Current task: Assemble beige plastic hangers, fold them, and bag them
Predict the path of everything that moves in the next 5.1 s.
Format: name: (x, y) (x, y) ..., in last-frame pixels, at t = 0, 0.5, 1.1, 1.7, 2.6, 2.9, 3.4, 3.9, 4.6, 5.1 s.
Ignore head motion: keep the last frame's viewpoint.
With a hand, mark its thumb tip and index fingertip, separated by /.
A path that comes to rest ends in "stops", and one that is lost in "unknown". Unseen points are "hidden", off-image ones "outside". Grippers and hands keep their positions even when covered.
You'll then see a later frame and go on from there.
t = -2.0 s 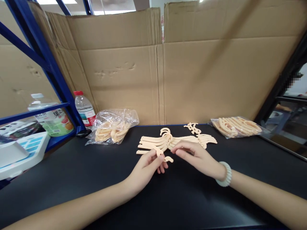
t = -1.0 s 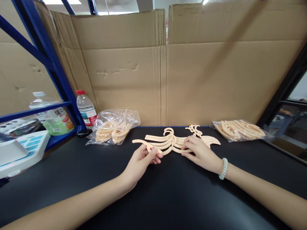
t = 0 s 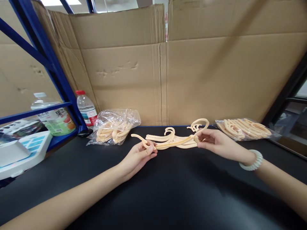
beige plastic hanger: (194, 136) (195, 138) (194, 141) (193, 138) (186, 132) (190, 128) (179, 149) stops
beige hanger end piece: (144, 142) (145, 141) (145, 141) (144, 142) (139, 142) (141, 135) (131, 163) (135, 157) (137, 154) (136, 153)
left hand: (156, 146)/(153, 148) (155, 146)/(154, 148) (156, 150)/(151, 151) (156, 152)/(149, 152) (153, 144)/(149, 148) (159, 150)/(162, 161) (172, 193)/(182, 168) (171, 190)/(180, 165) (172, 189)/(177, 161) (169, 186)/(176, 161)
right hand: (196, 144)/(199, 145) (195, 145)/(196, 145) (195, 146)/(194, 146) (195, 146)/(196, 148) (191, 142)/(190, 140) (193, 138)/(191, 135) (186, 155)/(185, 157) (185, 157)/(178, 146) (182, 156)/(177, 141) (195, 141)/(194, 143)

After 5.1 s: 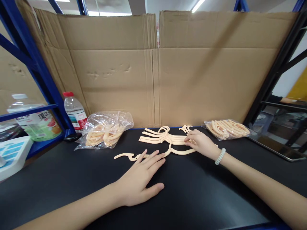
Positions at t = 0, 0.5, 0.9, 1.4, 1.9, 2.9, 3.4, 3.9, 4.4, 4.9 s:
beige plastic hanger: (166, 134) (166, 134) (166, 134) (166, 134) (166, 134) (166, 134) (166, 134) (166, 135) (177, 125) (180, 129)
beige hanger end piece: hidden hidden (192, 133) (193, 133) (194, 131) (152, 157) (148, 156) (147, 157) (127, 141) (123, 137)
left hand: (161, 186)/(168, 162) (161, 186)/(169, 165) (162, 189)/(174, 180) (162, 188)/(175, 182) (162, 188)/(173, 183) (164, 160)/(162, 167) (161, 159)/(164, 158) (163, 161)/(164, 161) (146, 146)/(143, 147) (137, 142)/(133, 143)
right hand: (186, 142)/(185, 144) (190, 137)/(190, 140) (196, 133)/(192, 134) (191, 134)/(189, 135) (193, 130)/(192, 132) (167, 160)/(166, 161) (182, 146)/(181, 145) (183, 142)/(184, 142) (188, 135)/(187, 133) (190, 137)/(187, 135)

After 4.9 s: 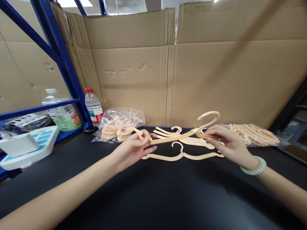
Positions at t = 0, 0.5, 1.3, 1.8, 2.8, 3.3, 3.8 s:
beige plastic hanger: (198, 130) (197, 133) (195, 136) (195, 137) (187, 132) (188, 123) (179, 153)
beige hanger end piece: (138, 133) (139, 134) (139, 135) (140, 135) (137, 138) (142, 128) (133, 168)
left hand: (152, 139)/(147, 139) (152, 140)/(145, 141) (153, 141)/(145, 142) (154, 141)/(146, 143) (152, 144)/(145, 145) (166, 163)/(168, 160) (174, 190)/(180, 173)
right hand: (207, 139)/(204, 137) (207, 139)/(203, 136) (207, 140)/(202, 138) (207, 140)/(201, 139) (204, 142)/(200, 141) (202, 140)/(200, 140) (200, 163)/(200, 164)

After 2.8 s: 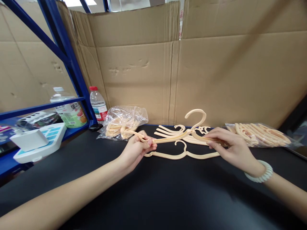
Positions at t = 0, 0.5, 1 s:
beige plastic hanger: (192, 130) (192, 121) (182, 152)
beige hanger end piece: (141, 136) (146, 126) (136, 164)
left hand: (156, 142)/(148, 142) (169, 161)/(171, 158) (177, 188)/(183, 172)
right hand: (208, 141)/(204, 140) (206, 139)/(204, 139) (204, 162)/(203, 163)

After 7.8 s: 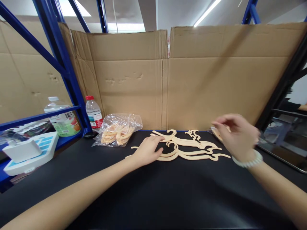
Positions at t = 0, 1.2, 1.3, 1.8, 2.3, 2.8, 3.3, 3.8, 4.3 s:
beige plastic hanger: (173, 138) (173, 138) (173, 138) (173, 138) (173, 138) (173, 138) (177, 131) (190, 129) (193, 132)
beige hanger end piece: (195, 135) (199, 132) (197, 134) (173, 153) (155, 147) (150, 147) (143, 142) (141, 135) (142, 136)
left hand: (161, 148)/(165, 141) (168, 170)/(176, 161) (168, 170)/(177, 163) (173, 156)/(175, 150) (160, 144)/(158, 152) (162, 149)/(155, 149) (157, 142)/(156, 141) (153, 137)/(151, 139) (154, 138)/(151, 141)
right hand: (210, 122)/(211, 123) (194, 129)/(196, 129) unknown

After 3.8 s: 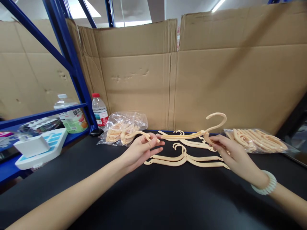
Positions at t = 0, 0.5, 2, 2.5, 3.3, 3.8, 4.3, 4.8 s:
beige plastic hanger: (203, 132) (208, 136) (196, 132) (187, 161) (188, 158) (189, 155) stops
beige hanger end piece: (146, 135) (147, 137) (149, 135) (143, 165) (149, 160) (151, 157) stops
left hand: (159, 140)/(157, 141) (160, 140)/(157, 144) (180, 188)/(187, 189) (183, 210)/(191, 188) (183, 204)/(192, 183) (184, 205)/(192, 185) (183, 204)/(191, 184) (182, 202)/(188, 179)
right hand: (214, 144)/(207, 142) (215, 146)/(207, 142) (209, 148)/(203, 144) (207, 167)/(206, 169) (208, 151)/(215, 158) (211, 142)/(218, 160) (207, 152)/(216, 157) (198, 172)/(193, 150)

